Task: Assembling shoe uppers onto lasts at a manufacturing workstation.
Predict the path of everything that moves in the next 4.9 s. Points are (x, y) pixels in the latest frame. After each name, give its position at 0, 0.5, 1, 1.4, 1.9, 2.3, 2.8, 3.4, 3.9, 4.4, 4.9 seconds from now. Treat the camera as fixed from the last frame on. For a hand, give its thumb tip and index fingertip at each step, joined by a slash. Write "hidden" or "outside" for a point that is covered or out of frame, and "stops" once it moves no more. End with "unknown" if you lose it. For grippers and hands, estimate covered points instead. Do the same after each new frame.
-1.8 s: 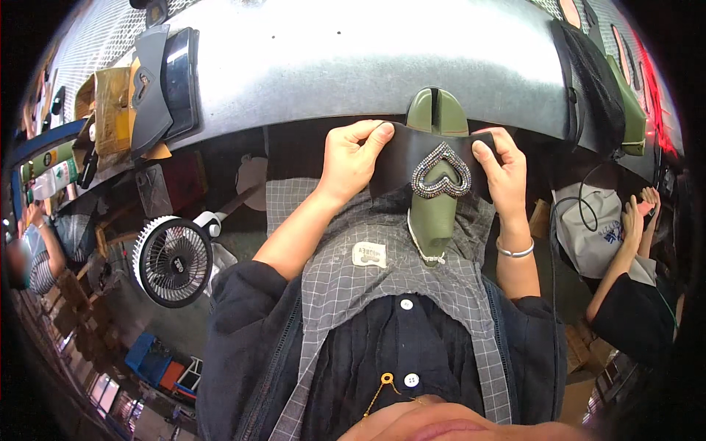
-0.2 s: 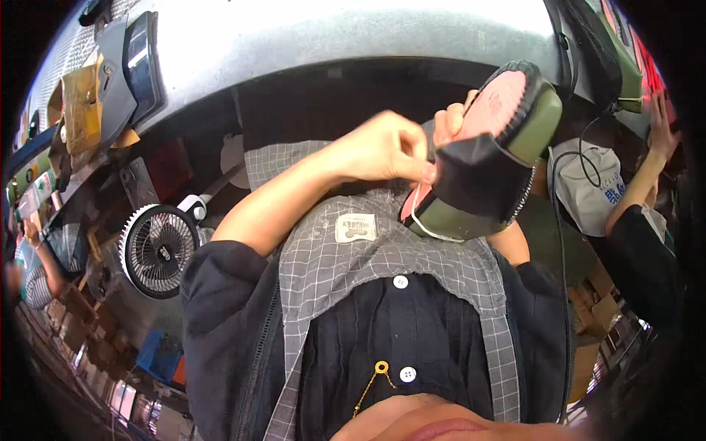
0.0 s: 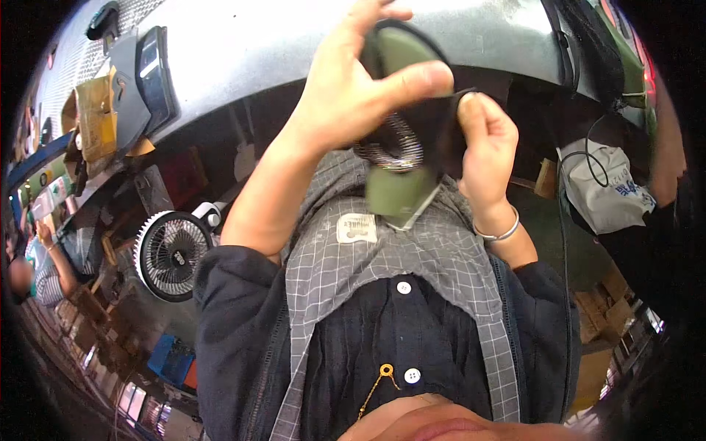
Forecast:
green shoe last: (404, 127) (384, 168) (378, 174) (372, 128) (405, 128) (416, 133) (417, 134) (410, 132) (408, 133) (369, 92) (450, 54)
black upper with rhinestone heart: (410, 135) (401, 186) (390, 157) (389, 176) (412, 114) (421, 124) (422, 121) (415, 120) (412, 120) (352, 75) hidden
pink insole with black edge: (425, 44) (401, 118) (375, 112) (414, 130) (411, 122) (420, 130) (421, 132) (414, 129) (412, 131) (321, 81) outside
left hand: (427, 65)/(410, 16) (402, 111)/(399, 107) (341, 88)/(347, 94) (354, 34)/(432, 47) (368, 94)/(367, 52) (364, 96)/(374, 55) (402, 105)/(376, 45) (397, 123)/(365, 61) (410, 154)/(354, 73) (408, 142)/(382, 62) outside
right hand: (469, 94)/(467, 125) (419, 137)/(442, 160) (436, 187)/(451, 191) (408, 211)/(386, 129) (385, 163)/(423, 83) (483, 87)/(422, 74) (460, 91)/(428, 75) (433, 129)/(429, 77) (425, 149)/(428, 87) (404, 187)/(412, 103) (485, 135)/(499, 62)

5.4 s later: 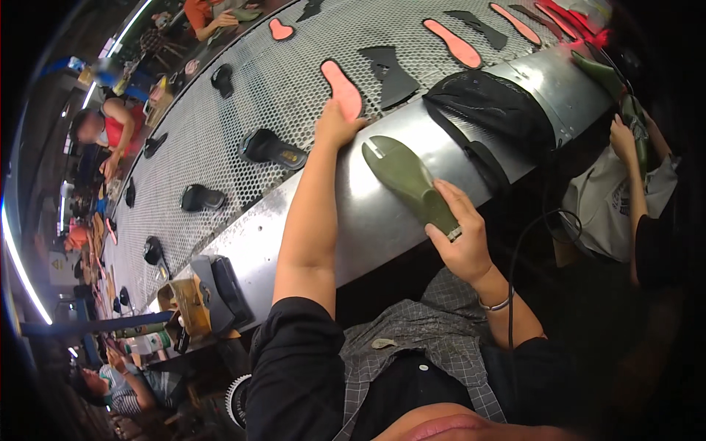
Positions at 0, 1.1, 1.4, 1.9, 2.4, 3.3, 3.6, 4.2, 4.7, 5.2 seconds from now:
green shoe last: (410, 185) (317, 276) (303, 260) (335, 194) (338, 190) (409, 299) (410, 309) (410, 309) (411, 306) (421, 330)
pink insole with black edge: (342, 90) (299, 323) (276, 292) (307, 219) (307, 213) (363, 241) (381, 250) (381, 250) (381, 250) (393, 335)
black upper with rhinestone heart: (388, 75) (388, 75) (388, 75) (381, 75) (369, 67) (449, 318) (427, 316) (426, 290) (428, 292) (450, 353)
left hand: (365, 119)/(339, 103) (282, 296)/(303, 250) (239, 261)/(263, 228) (287, 190)/(315, 165) (286, 182)/(320, 158) (380, 284)/(398, 294) (383, 309)/(391, 314) (379, 285)/(382, 282) (385, 279)/(394, 280) (431, 355)/(441, 261)
right hand: (437, 226)/(441, 182) (381, 325)/(375, 289) (385, 307)/(406, 303) (380, 76)/(398, 63) (373, 67)/(357, 68) (433, 329)/(440, 318) (430, 281)/(426, 286) (448, 257)/(443, 260) (445, 259)/(440, 268) (440, 303)/(436, 300)

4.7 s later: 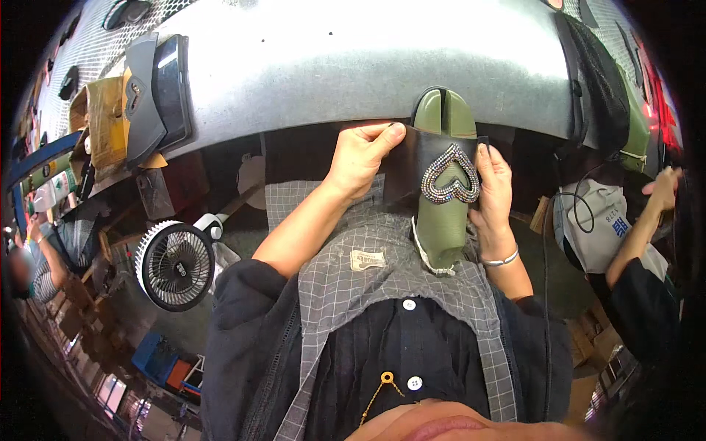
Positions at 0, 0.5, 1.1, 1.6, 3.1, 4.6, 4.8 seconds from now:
green shoe last: (443, 182) (505, 233) (508, 251) (424, 221) (436, 190) (431, 176) (401, 164)
pink insole with black edge: (441, 89) (480, 224) (497, 207) (444, 154) (430, 178) (416, 159) (346, 153)
black upper with rhinestone heart: (441, 171) (470, 269) (499, 244) (428, 220) (434, 182) (423, 154) (382, 150)
left hand: (402, 130)/(409, 137) (477, 267)/(528, 152) (451, 236)/(437, 234) (425, 136)/(423, 115) (389, 148)/(392, 96) (422, 229)/(374, 116) (422, 213)/(412, 145)
right hand: (478, 146)/(467, 152) (467, 194)/(460, 187) (498, 189)/(483, 186) (468, 166)/(463, 194) (473, 154)/(440, 124) (432, 204)/(426, 175) (414, 234)/(425, 172)

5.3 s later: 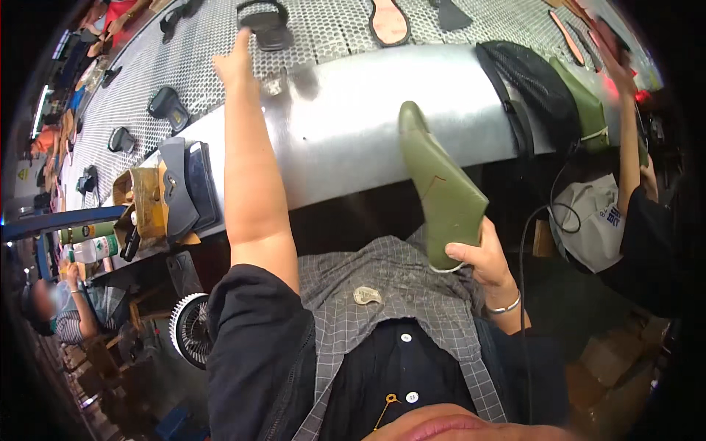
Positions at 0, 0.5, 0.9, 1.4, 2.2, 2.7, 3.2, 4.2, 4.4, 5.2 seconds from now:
green shoe last: (443, 190) (459, 129) (455, 127) (455, 161) (366, 154) (381, 113) (382, 118) (427, 203) (437, 254) (430, 256)
pink insole with black edge: (268, 28) (237, 84) stops
black upper with rhinestone heart: (263, 13) (230, 68) stops
pink insole with black edge: (388, 20) (375, 14) (290, 21) (314, 227) (338, 189) (343, 107) (344, 87) (379, 179) (406, 221) hidden
black upper with rhinestone heart: (450, 13) (450, 13) (450, 13) (450, 13) (450, 13) (409, 6) (350, 24) (551, 180) (441, 306) (463, 294)
left hand: (239, 34)/(241, 41) (401, 41)/(378, 32) (240, 45)/(228, 44) (312, 212)/(356, 201) (287, 116)/(334, 103) (334, 71)/(371, 75) (343, 69)/(380, 77) (412, 216)/(459, 182) (419, 249)/(463, 219) (412, 240)/(438, 234)
right hand: (448, 247)/(446, 204) (477, 170)/(492, 136) (474, 173)/(487, 139) (447, 226)/(449, 196) (398, 178)/(382, 157) (402, 20)/(424, 14) (375, 25)/(381, 11) (526, 193)/(510, 167) (430, 305)/(427, 295) (429, 297)/(428, 291)

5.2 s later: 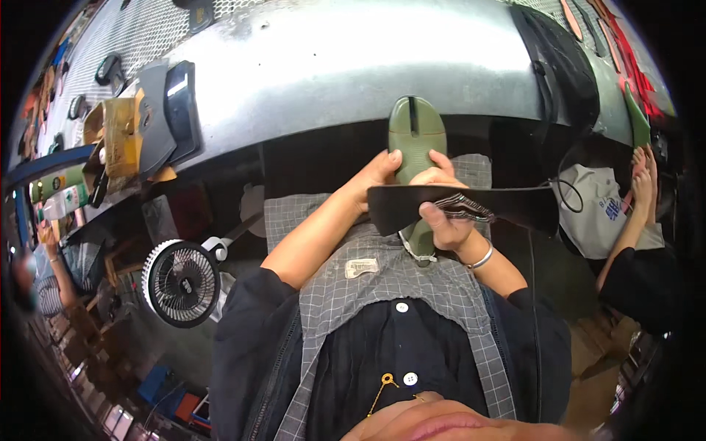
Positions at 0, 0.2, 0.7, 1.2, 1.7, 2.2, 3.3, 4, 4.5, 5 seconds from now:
green shoe last: (417, 171) (429, 172) (426, 182) (426, 182) (423, 188) (464, 203) (396, 197) (376, 206) (378, 203) (424, 179)
pink insole with black edge: hidden hidden hidden hidden (419, 109) (456, 164) (412, 145) (381, 154) (392, 181) (425, 174)
black upper with rhinestone heart: (461, 206) (473, 210) (434, 186) (425, 171) (422, 178) (454, 215) (406, 201) (385, 206) (390, 224) (428, 173)
left hand: (402, 152)/(425, 150) (374, 170)/(392, 159) (382, 155)/(387, 150) (380, 139)/(385, 145) (387, 139)/(396, 147) (449, 187)/(461, 139) (406, 144)/(400, 129) (362, 147)/(368, 137) (335, 148)/(391, 150) (401, 156)/(398, 111)
right hand: (422, 208)/(420, 203) (425, 200)/(427, 190) (485, 163)/(469, 158) (462, 151)/(455, 151) (456, 157)/(447, 166) (438, 195)/(428, 180) (445, 163)/(451, 191) (424, 203)/(430, 209) (408, 240)/(391, 183) (471, 153)/(437, 132)

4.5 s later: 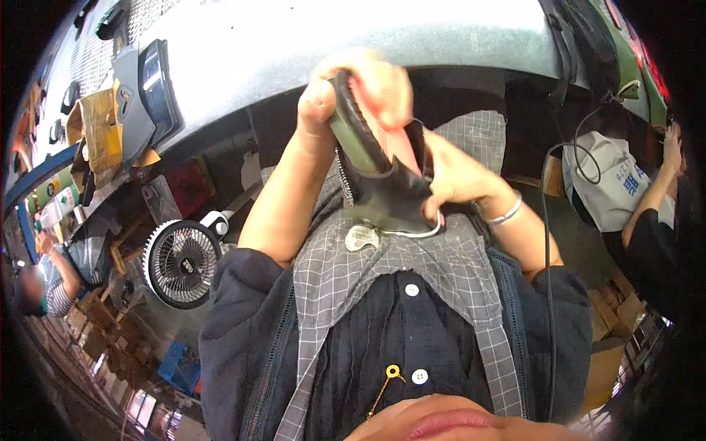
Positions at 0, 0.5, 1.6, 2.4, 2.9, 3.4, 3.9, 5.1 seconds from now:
green shoe last: (373, 165) (430, 135) (426, 140) (378, 101) (421, 110) outside outside outside
pink insole with black edge: (388, 138) (429, 129) (427, 135) (345, 105) outside hidden hidden hidden
black upper with rhinestone heart: (386, 190) (431, 126) (431, 117) (368, 83) hidden hidden hidden hidden
left hand: (301, 96)/(381, 96) (397, 106)/(391, 57) (423, 147)/(386, 69) (410, 151)/(378, 65) unknown
right hand: (416, 210)/(392, 144) (485, 102)/(442, 80) (439, 152)/(440, 94) (423, 174)/(438, 112) (455, 192)/(455, 103) unknown

